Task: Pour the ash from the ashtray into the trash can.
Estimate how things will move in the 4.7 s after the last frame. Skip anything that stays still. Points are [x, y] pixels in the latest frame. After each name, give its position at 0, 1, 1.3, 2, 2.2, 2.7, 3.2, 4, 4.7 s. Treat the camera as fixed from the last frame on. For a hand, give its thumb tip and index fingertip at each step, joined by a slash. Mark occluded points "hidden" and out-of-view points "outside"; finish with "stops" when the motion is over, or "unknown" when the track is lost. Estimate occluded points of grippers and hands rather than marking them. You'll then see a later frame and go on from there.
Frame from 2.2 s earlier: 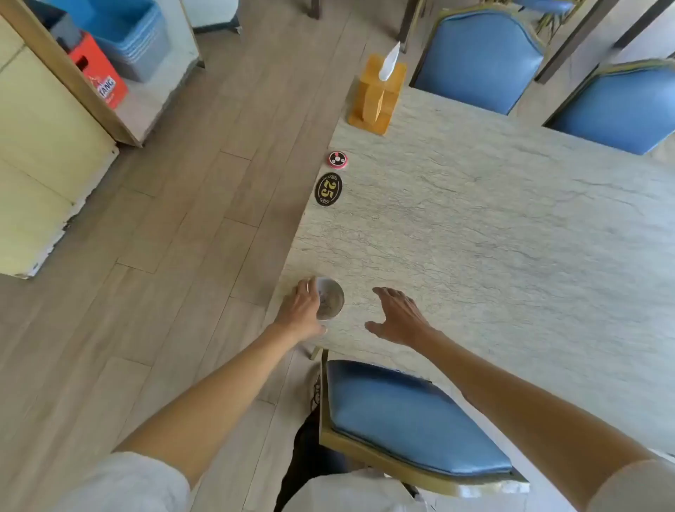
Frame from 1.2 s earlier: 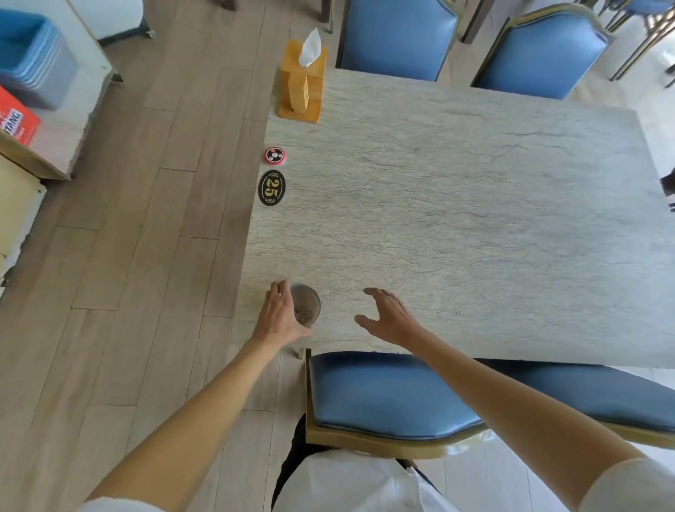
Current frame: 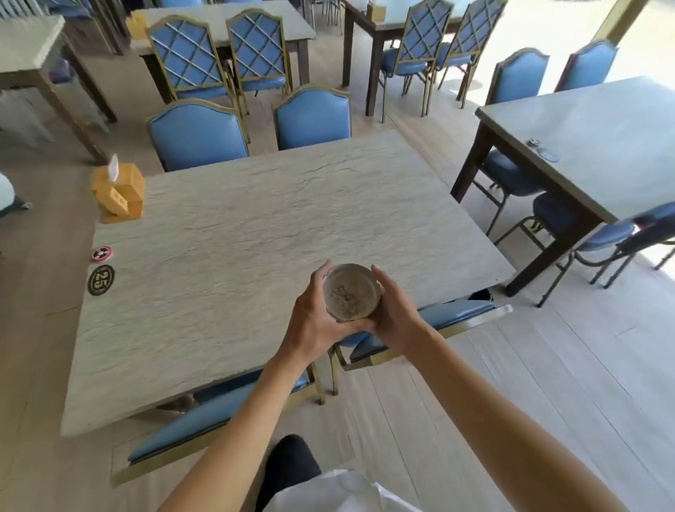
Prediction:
round metal ashtray: [350, 292] [531, 238] [578, 245] [585, 229] [562, 218] [508, 225] [485, 253] [458, 272] [464, 274]
left hand: [375, 328]/[335, 262] [495, 233]/[479, 222] [532, 254]/[518, 234] [575, 248]/[551, 236] [556, 241]/[535, 231] [521, 246]/[499, 247] [498, 275]/[483, 280] [478, 288]/[464, 291] [474, 286]/[461, 288]
right hand: [375, 267]/[347, 279] [548, 224]/[513, 231] [596, 236]/[561, 239] [597, 215]/[573, 227] [569, 206]/[547, 215] [509, 216]/[495, 226] [480, 244]/[473, 255] [452, 268]/[458, 278] [456, 268]/[456, 273]

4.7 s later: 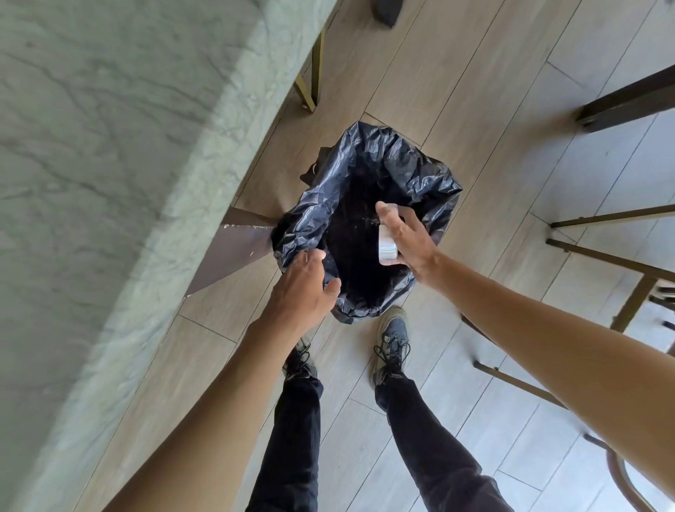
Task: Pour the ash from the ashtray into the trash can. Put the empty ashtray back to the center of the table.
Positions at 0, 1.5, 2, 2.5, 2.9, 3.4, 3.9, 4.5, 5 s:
round metal ashtray: [387, 233] [356, 267] [355, 265] [355, 266] [354, 272] [383, 231] [402, 249] hidden hidden
left hand: [338, 274]/[322, 246] [332, 291]/[314, 263] [331, 291]/[315, 263] [325, 290]/[309, 262] [322, 297]/[307, 270] [322, 290]/[308, 259] [348, 312]/[331, 275] unknown
right hand: [380, 205]/[386, 213] [345, 295]/[360, 246] [344, 295]/[359, 245] [344, 295]/[360, 245] [339, 301]/[357, 254] [392, 208]/[375, 219] [430, 223]/[390, 236] unknown

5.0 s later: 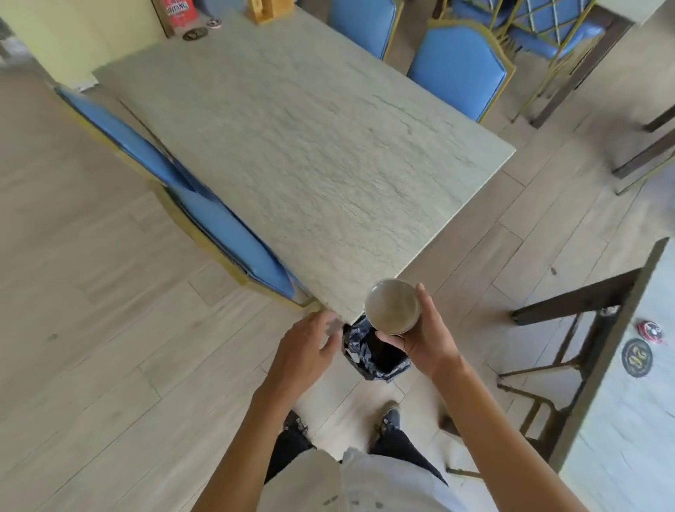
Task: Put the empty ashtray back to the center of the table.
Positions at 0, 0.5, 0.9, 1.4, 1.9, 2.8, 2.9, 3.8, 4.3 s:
round metal ashtray: [392, 306] [303, 276] [265, 201] [256, 135] [268, 125] [274, 112] [278, 108] [309, 97] [307, 94]
left hand: [339, 330]/[336, 317] [239, 292]/[243, 279] [224, 197]/[232, 195] [233, 128]/[239, 126] [255, 132]/[260, 116] [267, 125]/[278, 104] [272, 122]/[282, 100] [302, 111]/[310, 84] [299, 104]/[302, 89]
right hand: [414, 286]/[388, 291] [324, 252]/[303, 263] [290, 173]/[270, 189] [280, 127]/[274, 120] [257, 145]/[286, 123] [272, 128]/[296, 118] [278, 125]/[299, 118] [304, 110]/[322, 105] [298, 111]/[317, 101]

